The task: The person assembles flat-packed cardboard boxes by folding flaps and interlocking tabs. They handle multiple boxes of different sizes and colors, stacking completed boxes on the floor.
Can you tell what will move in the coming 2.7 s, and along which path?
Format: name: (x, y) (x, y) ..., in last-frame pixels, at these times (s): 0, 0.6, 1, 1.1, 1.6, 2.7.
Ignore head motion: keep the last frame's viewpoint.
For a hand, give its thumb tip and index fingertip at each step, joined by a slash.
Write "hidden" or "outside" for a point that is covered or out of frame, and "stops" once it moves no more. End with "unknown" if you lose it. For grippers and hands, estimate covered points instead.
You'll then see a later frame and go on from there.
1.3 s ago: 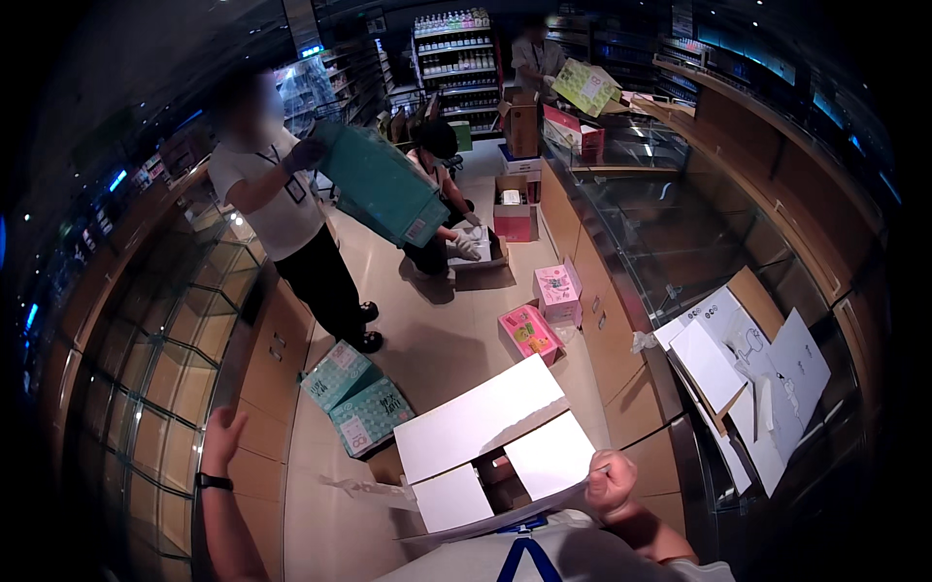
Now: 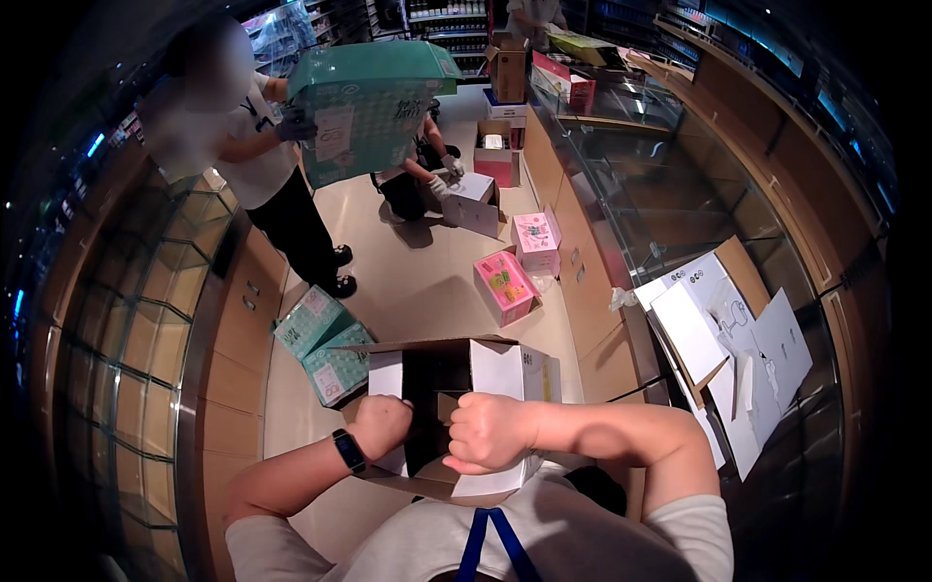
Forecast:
white cardboard box with cat drawing: (454, 412) (454, 420) (497, 455) (539, 422) (772, 306) hidden
orange patterned cardboard box: hidden (450, 414) (450, 414) (450, 414) (450, 414) (432, 409)
left hand: (411, 426)/(398, 418) (344, 457)/(358, 441) (363, 498)/(383, 486) (355, 462)/(381, 451) (663, 309)/(691, 311) (417, 412)/(399, 401)
right hand: (453, 459)/(481, 446) (521, 394)/(554, 398) (548, 425)/(551, 402) (577, 384)/(591, 374) (757, 442)/(768, 434) (491, 412)/(496, 420)

